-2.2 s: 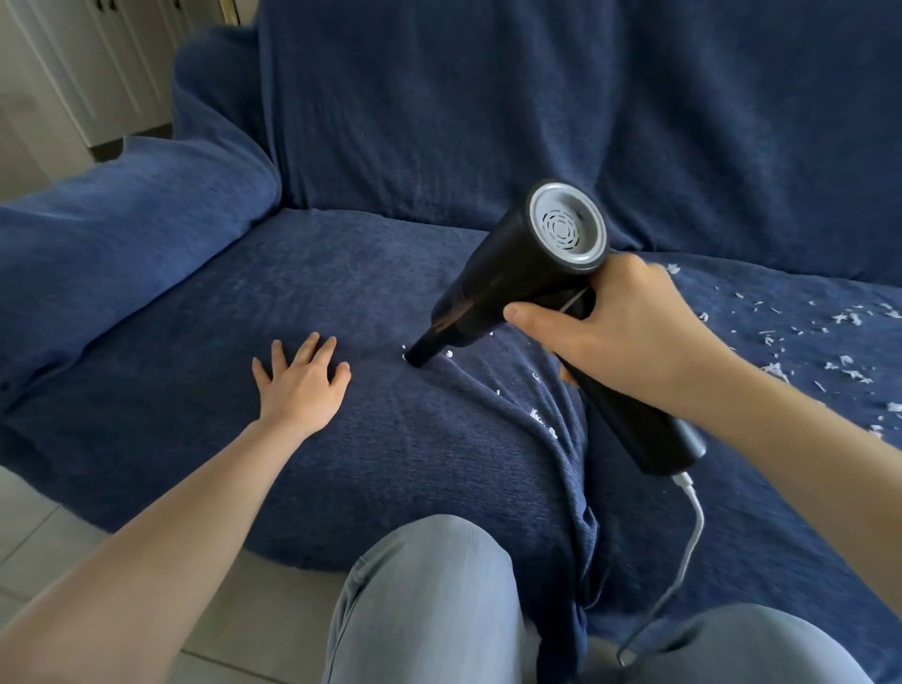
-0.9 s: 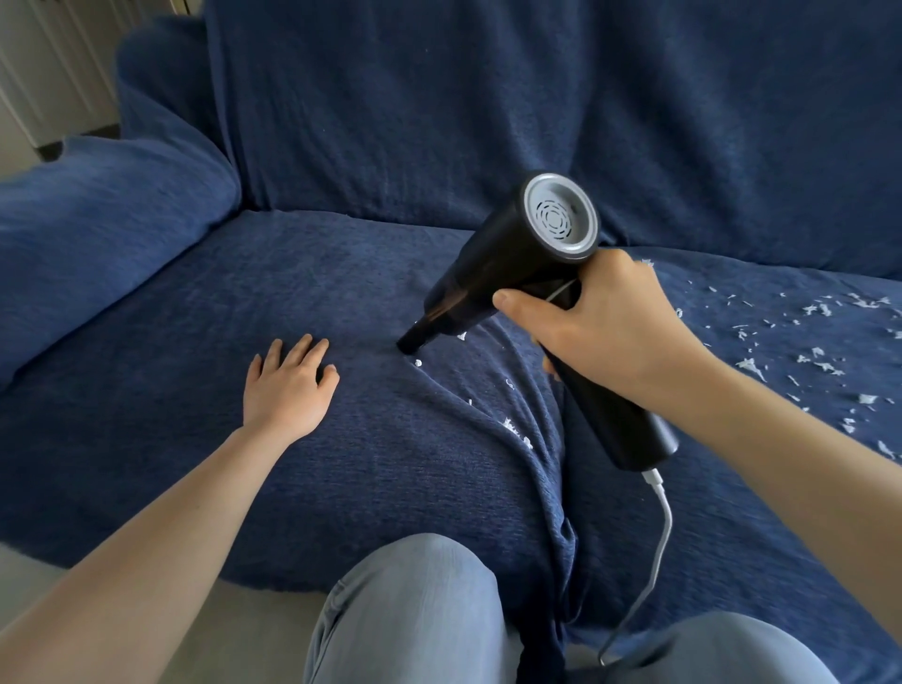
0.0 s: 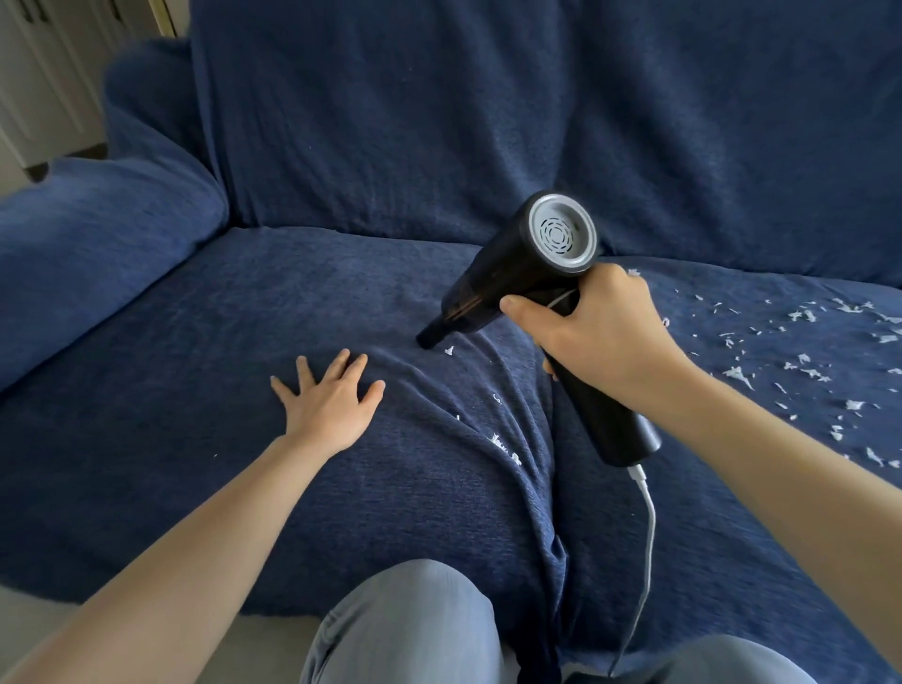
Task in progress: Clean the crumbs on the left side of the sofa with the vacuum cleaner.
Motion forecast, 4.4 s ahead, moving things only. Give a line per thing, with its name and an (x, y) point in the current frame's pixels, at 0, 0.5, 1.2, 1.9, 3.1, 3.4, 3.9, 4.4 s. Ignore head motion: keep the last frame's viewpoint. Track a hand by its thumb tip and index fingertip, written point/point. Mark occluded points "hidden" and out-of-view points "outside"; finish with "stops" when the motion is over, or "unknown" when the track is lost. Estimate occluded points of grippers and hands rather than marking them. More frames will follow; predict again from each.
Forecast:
black handheld vacuum cleaner: (528, 274) (553, 273) (666, 288) (753, 348) (715, 378) (778, 378) (836, 440) outside
left hand: (381, 378)/(362, 350) (381, 381)/(365, 353) (374, 382)/(361, 355) (431, 400)/(382, 367) (418, 406)/(383, 375) (417, 407)/(382, 375) (417, 407)/(384, 374) (445, 405)/(423, 376)
right hand: (510, 291)/(548, 328) (534, 289)/(567, 322) (638, 310)/(669, 351) (720, 376)/(772, 431) (687, 410)/(748, 471) (745, 404)/(800, 469) (814, 473)/(876, 543) (865, 431)/outside

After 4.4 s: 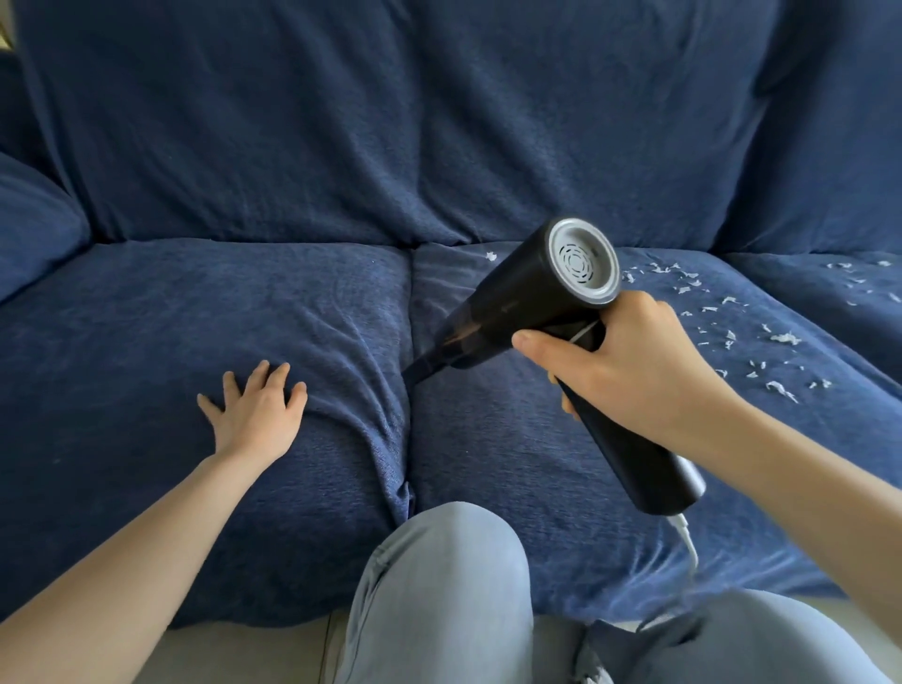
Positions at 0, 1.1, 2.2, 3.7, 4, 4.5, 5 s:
black handheld vacuum cleaner: (541, 305) (451, 202) (602, 186) (683, 233) (695, 241) (731, 247) (772, 252)
left hand: (298, 384)/(281, 363) (435, 315)/(424, 299) (473, 319)/(464, 301) (475, 347)/(460, 330) (475, 347)/(460, 331) (476, 347)/(460, 331) (505, 354)/(480, 333)
right hand: (521, 329)/(566, 375) (438, 208)/(451, 229) (586, 193)/(603, 219) (667, 244)/(693, 274) (679, 257)/(711, 289) (715, 261)/(742, 296) (758, 271)/(783, 307)

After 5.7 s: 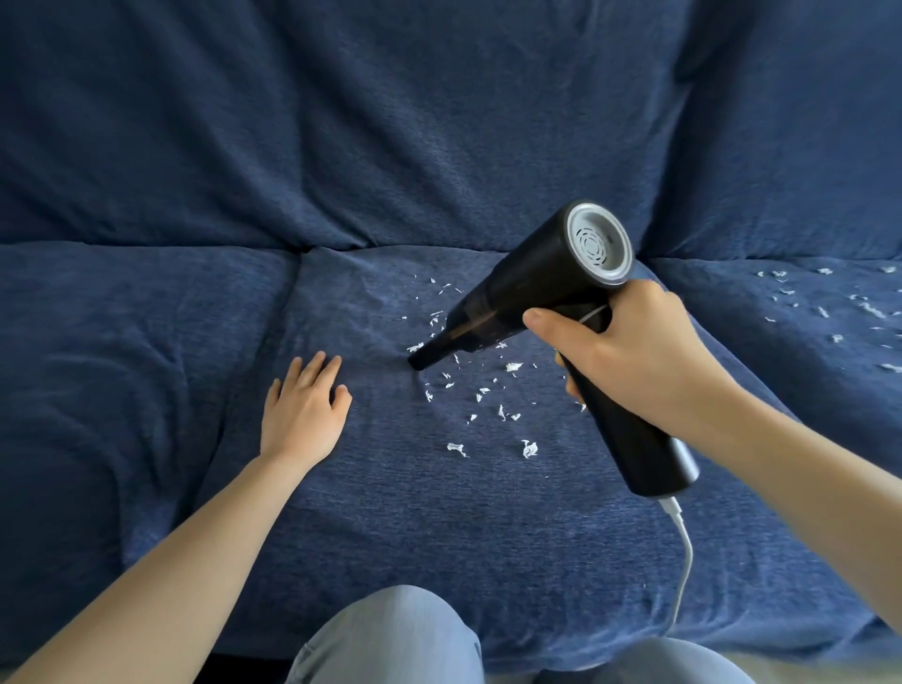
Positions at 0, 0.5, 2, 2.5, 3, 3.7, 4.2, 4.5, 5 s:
black handheld vacuum cleaner: (550, 288) (511, 262) (531, 222) (500, 226) (547, 223) (539, 248) (599, 239) (619, 244) (582, 237)
left hand: (341, 385)/(332, 356) (358, 374)/(348, 344) (380, 349)/(369, 325) (374, 350)/(368, 328) (370, 349)/(365, 329) (376, 376)/(363, 347) (375, 384)/(362, 354) stops
right hand: (533, 305)/(569, 354) (496, 273)/(525, 322) (517, 229)/(538, 268) (486, 238)/(511, 270) (535, 230)/(555, 266) (524, 258)/(559, 296) (581, 245)/(610, 283) (600, 250)/(634, 286) (569, 242)/(592, 274)

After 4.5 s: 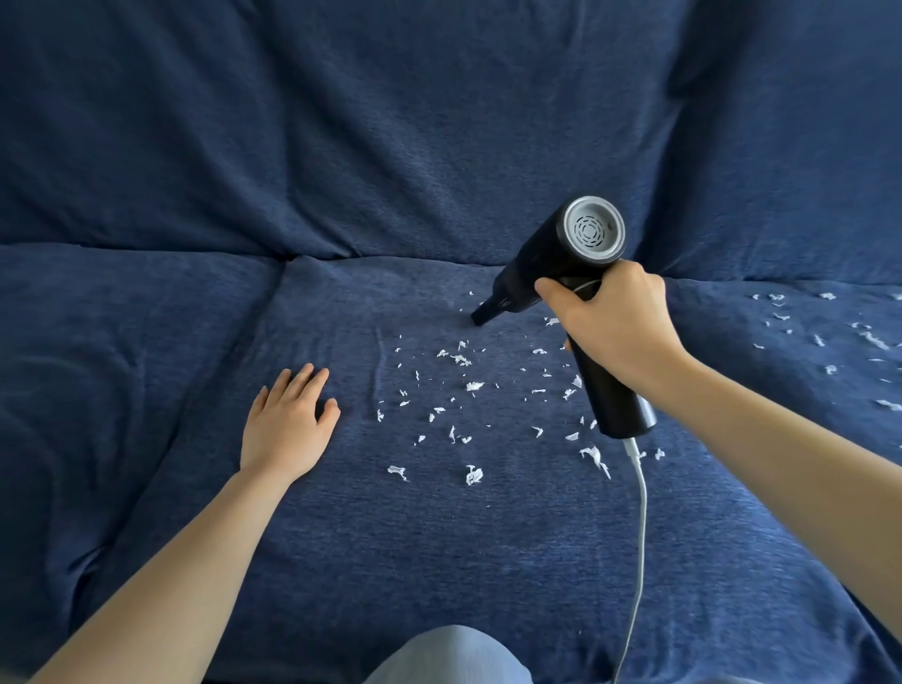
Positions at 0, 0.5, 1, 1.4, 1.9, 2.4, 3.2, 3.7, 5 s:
black handheld vacuum cleaner: (561, 265) (529, 257) (538, 261) (465, 283) (542, 281) (532, 299) (599, 304) (526, 318) (513, 369)
left hand: (329, 398)/(320, 368) (326, 400)/(319, 368) (327, 401)/(319, 371) (326, 403)/(317, 372) (326, 402)/(318, 373) (324, 407)/(317, 377) (322, 415)/(316, 385) (319, 425)/(314, 395) (321, 439)/(314, 409)
right hand: (541, 271)/(576, 310) (513, 261)/(541, 295) (517, 268)/(550, 305) (449, 294)/(490, 331) (521, 292)/(559, 332) (511, 310)/(558, 347) (576, 314)/(623, 355) (502, 331)/(548, 376) (488, 394)/(550, 443)

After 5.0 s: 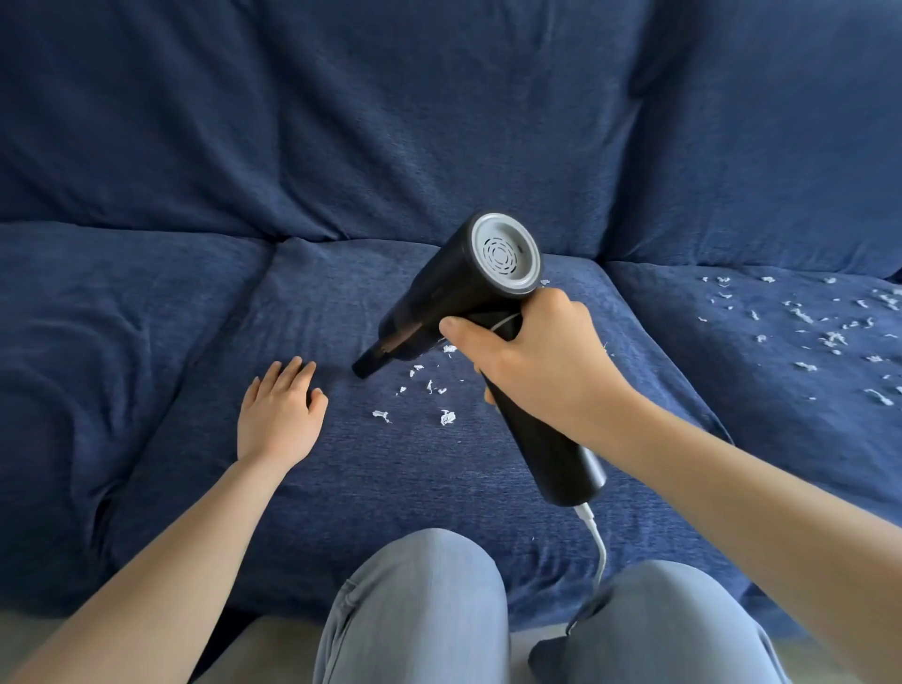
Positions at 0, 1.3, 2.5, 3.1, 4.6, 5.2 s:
black handheld vacuum cleaner: (468, 296) (575, 278) (570, 338) (631, 333) (689, 299) (617, 246)
left hand: (313, 391)/(306, 366) (343, 387)/(335, 367) (341, 394)/(333, 368) (340, 399)/(333, 375) (468, 365)/(455, 341) (468, 332)/(457, 309)
right hand: (449, 315)/(496, 353) (557, 292)/(586, 330) (552, 367)/(582, 405) (611, 354)/(651, 401) (671, 312)/(689, 357) (600, 255)/(608, 292)

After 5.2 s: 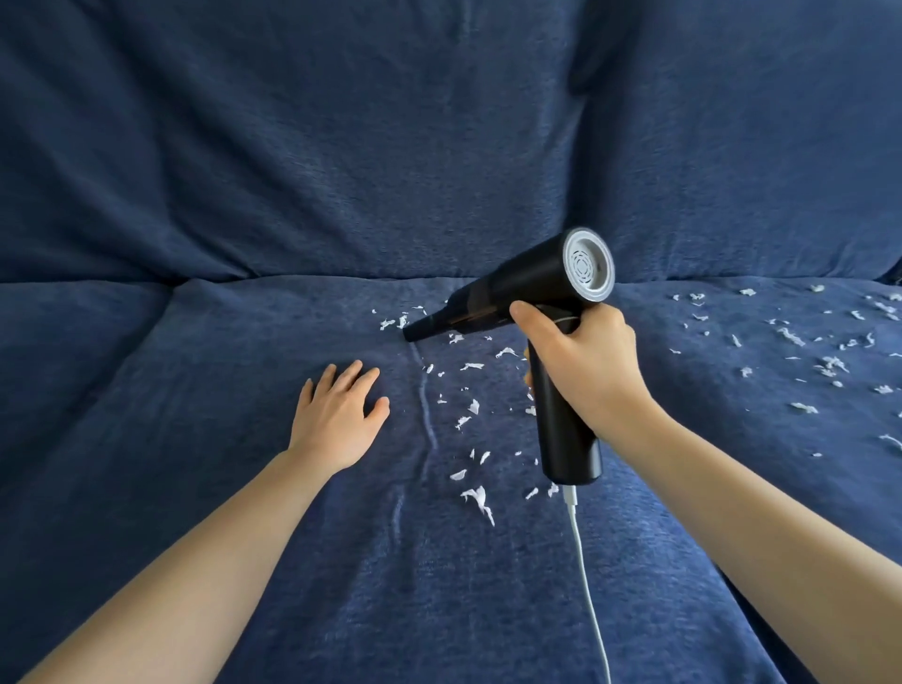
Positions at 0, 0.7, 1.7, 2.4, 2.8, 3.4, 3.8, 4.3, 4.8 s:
black handheld vacuum cleaner: (541, 289) (469, 256) (543, 252) (568, 261) (603, 264) (617, 274) (575, 290) (627, 297) (638, 305)
left hand: (381, 395)/(372, 363) (376, 395)/(369, 366) (376, 395)/(368, 366) (375, 397)/(368, 368) (374, 401)/(367, 371) (370, 412)/(363, 379) (370, 424)/(362, 389) (370, 430)/(361, 394) (369, 439)/(361, 401)
right hand: (518, 303)/(537, 350) (450, 263)/(465, 305) (526, 260)/(542, 305) (552, 271)/(570, 316) (585, 272)/(603, 321) (594, 282)/(623, 342) (553, 306)/(576, 358) (603, 309)/(638, 377) (611, 318)/(640, 386)

